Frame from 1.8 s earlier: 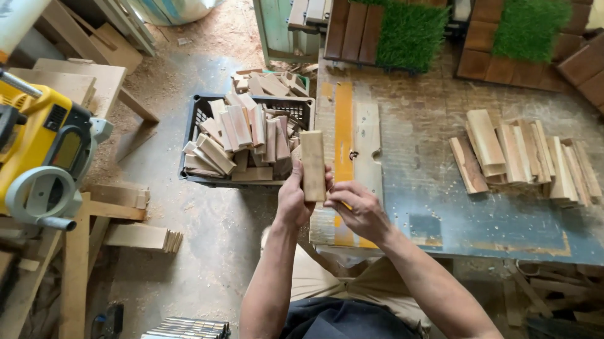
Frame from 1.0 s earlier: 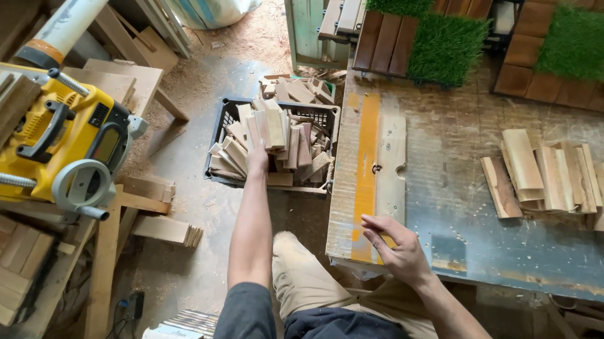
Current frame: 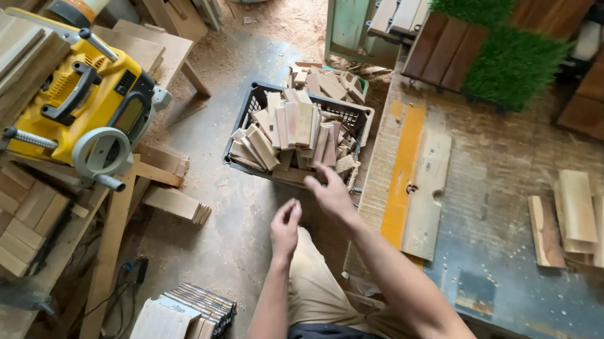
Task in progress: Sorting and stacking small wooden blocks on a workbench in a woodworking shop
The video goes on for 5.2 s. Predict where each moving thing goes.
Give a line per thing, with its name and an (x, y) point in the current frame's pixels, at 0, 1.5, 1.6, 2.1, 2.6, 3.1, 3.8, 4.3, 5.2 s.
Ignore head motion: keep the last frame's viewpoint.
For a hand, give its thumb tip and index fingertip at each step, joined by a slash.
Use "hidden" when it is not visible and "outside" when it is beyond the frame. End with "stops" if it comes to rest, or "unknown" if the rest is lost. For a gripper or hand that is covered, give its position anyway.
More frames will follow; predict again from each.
pale yellowish wooden block: (303, 123) (346, 101) (351, 108) (356, 129) stops
bunch of pinkish wooden blocks: (293, 127) (339, 92) (343, 101) (346, 129) stops
left hand: (299, 206)/(295, 200) (348, 96)/(331, 100) (348, 110)/(332, 107) (298, 111)/(282, 93) (280, 111)/(257, 107) (259, 119)/(244, 112) (245, 106)/(233, 101) (272, 127)/(242, 125) (253, 108)/(232, 116)
right hand: (306, 179)/(314, 163) (350, 102)/(370, 102) (347, 106)/(360, 105) (345, 141)/(356, 132) (289, 103)/(300, 92) (294, 102)/(295, 94) (258, 95)/(263, 82) (274, 118)/(279, 96) (292, 126)/(291, 115)

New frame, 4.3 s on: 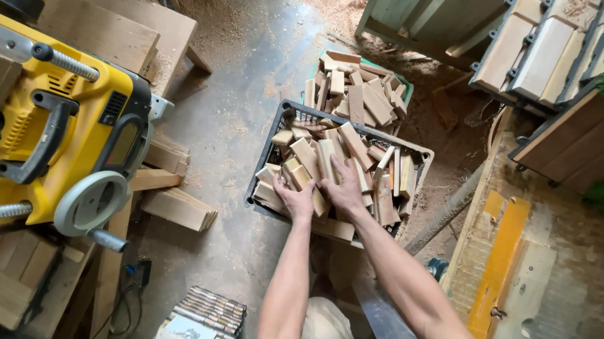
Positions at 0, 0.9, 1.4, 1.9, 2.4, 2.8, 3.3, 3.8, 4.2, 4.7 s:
left hand: (314, 182)/(275, 174) (292, 157)/(261, 159) (284, 192)/(256, 193) (332, 185)/(310, 172) (394, 174)/(373, 150) (382, 165)/(383, 151) (349, 194)/(339, 190) (355, 191)/(338, 174) (357, 191)/(338, 171) (324, 217)/(304, 220)
right hand: (323, 184)/(330, 153) (341, 185)/(340, 169) (321, 163)/(325, 147) (345, 201)/(354, 183) (379, 213)/(396, 194) (404, 189)/(418, 179) (366, 204)/(379, 181) (376, 208)/(382, 198) (379, 192)/(383, 179) (386, 209)/(405, 200)

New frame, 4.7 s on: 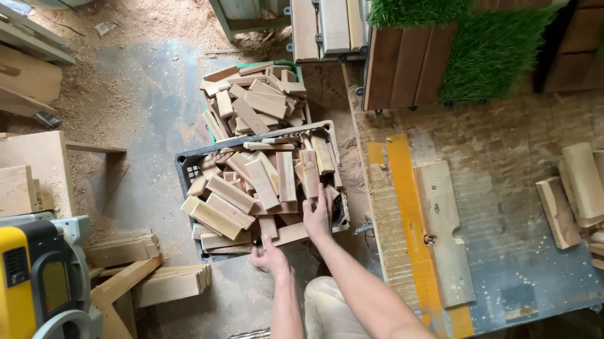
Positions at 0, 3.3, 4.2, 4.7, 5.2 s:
left hand: (267, 235)/(254, 246) (378, 272)/(370, 269) (421, 295)/(388, 274) (419, 292)/(387, 275) (457, 286)/(414, 265)
right hand: (306, 202)/(320, 183) (504, 255)/(493, 241) (483, 265)/(482, 250) (480, 265)/(480, 251) (474, 256)/(475, 241)

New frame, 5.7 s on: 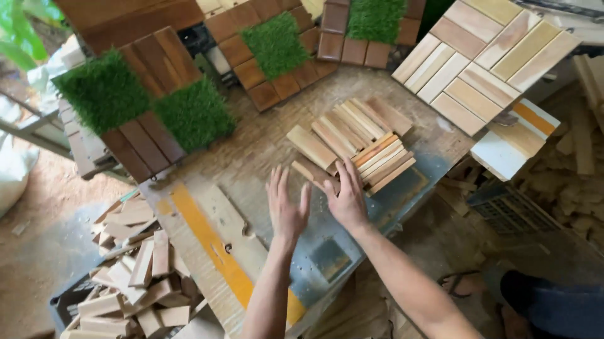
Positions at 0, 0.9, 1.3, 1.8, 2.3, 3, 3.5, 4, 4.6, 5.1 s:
small stack of tan wooden slats: (312, 148) (290, 174) (283, 173) (270, 181) (268, 179) (267, 177) (272, 181) (268, 185) (256, 184) (251, 184)
reddish brown wooden slat: (312, 175) (312, 175) (312, 175) (312, 175) (289, 198) (275, 189) (277, 188) (274, 192) (262, 192) hidden
few light brown wooden slats: hidden (306, 129) (306, 129) (306, 129) (306, 129) (306, 129) (306, 129) (306, 129) (306, 129) (290, 122)
left hand: (309, 183)/(286, 166) (286, 180)/(259, 178) (272, 180)/(251, 178) (261, 201)/(236, 181) (288, 222)/(258, 205) (264, 209)/(227, 176) (264, 211)/(246, 177) (268, 208)/(229, 189) (244, 192)/(227, 192) (272, 202)/(251, 193)
right hand: (323, 182)/(332, 161) (302, 174)/(310, 152) (292, 166)/(302, 150) (290, 176)/(284, 150) (309, 196)/(304, 171) (291, 184)/(291, 150) (291, 191)/(284, 153) (292, 189)/(285, 156) (272, 167)/(280, 160) (281, 143)/(290, 121)

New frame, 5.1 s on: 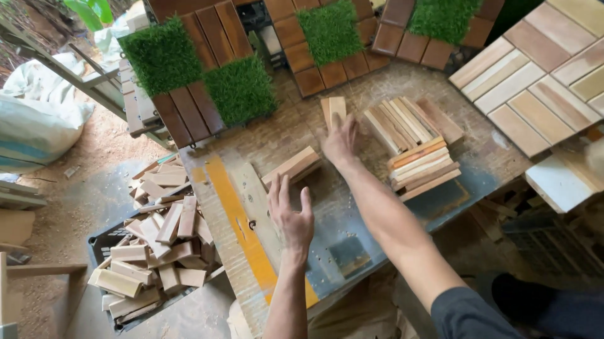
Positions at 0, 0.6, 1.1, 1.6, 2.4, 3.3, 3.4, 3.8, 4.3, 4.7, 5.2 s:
few light brown wooden slats: (334, 114) (344, 134) (349, 149) (322, 201) (300, 192) (297, 184) stops
stack of mixed slats with an orange one: (424, 169) (424, 169) (424, 169) (424, 169) (424, 169) (423, 169) (422, 167) (367, 207) (331, 228) (331, 216) (327, 213)
left hand: (305, 189)/(286, 176) (333, 128)/(324, 115) (348, 136)/(338, 120) (318, 221)/(308, 206) (283, 207)/(270, 199) (440, 202)/(386, 160) (433, 205)/(388, 159) (371, 237)/(332, 199) (336, 258)/(289, 228) (329, 251)/(292, 220) (327, 231)/(278, 215)
right hand: (322, 133)/(336, 113) (345, 159)/(348, 140) (351, 163)/(357, 138) (343, 201)/(326, 179) (318, 183)/(324, 170) (448, 150)/(447, 141) (446, 150)/(445, 141) (392, 192)/(389, 176) (357, 247)/(338, 188) (359, 235)/(340, 184) (350, 221)/(346, 171)

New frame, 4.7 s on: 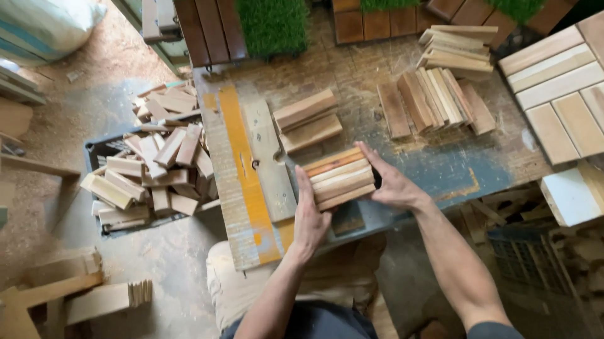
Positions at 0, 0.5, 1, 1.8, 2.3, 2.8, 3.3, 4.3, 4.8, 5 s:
stack of mixed slats with an orange one: (339, 178) (337, 173) (313, 136) (311, 124) (318, 124) (325, 118) (322, 124) stops
short stack of reddish slats: hidden hidden (311, 132) (306, 117) (314, 116) (323, 108) (330, 165) (332, 143) (322, 151) (322, 151)
cream wooden slat: hidden hidden hidden hidden hidden hidden (326, 122) (326, 122) (314, 141) (269, 199)
left hand: (328, 212)/(300, 172) (335, 189)/(286, 165) (307, 135)/(278, 142) (269, 131)/(268, 124) (261, 124)/(273, 110) (295, 124)/(289, 114) (310, 180)/(294, 163) (308, 170)/(284, 139) (309, 175)/(278, 152) (253, 222)/(233, 212)
right hand: (362, 203)/(357, 148) (360, 186)/(366, 136) (330, 126)/(339, 112) (359, 91)/(328, 90) (376, 97)/(345, 97) (356, 107)/(362, 100) (358, 161)/(365, 148) (334, 160)/(361, 124) (336, 160)/(348, 127) (296, 207)/(300, 185)

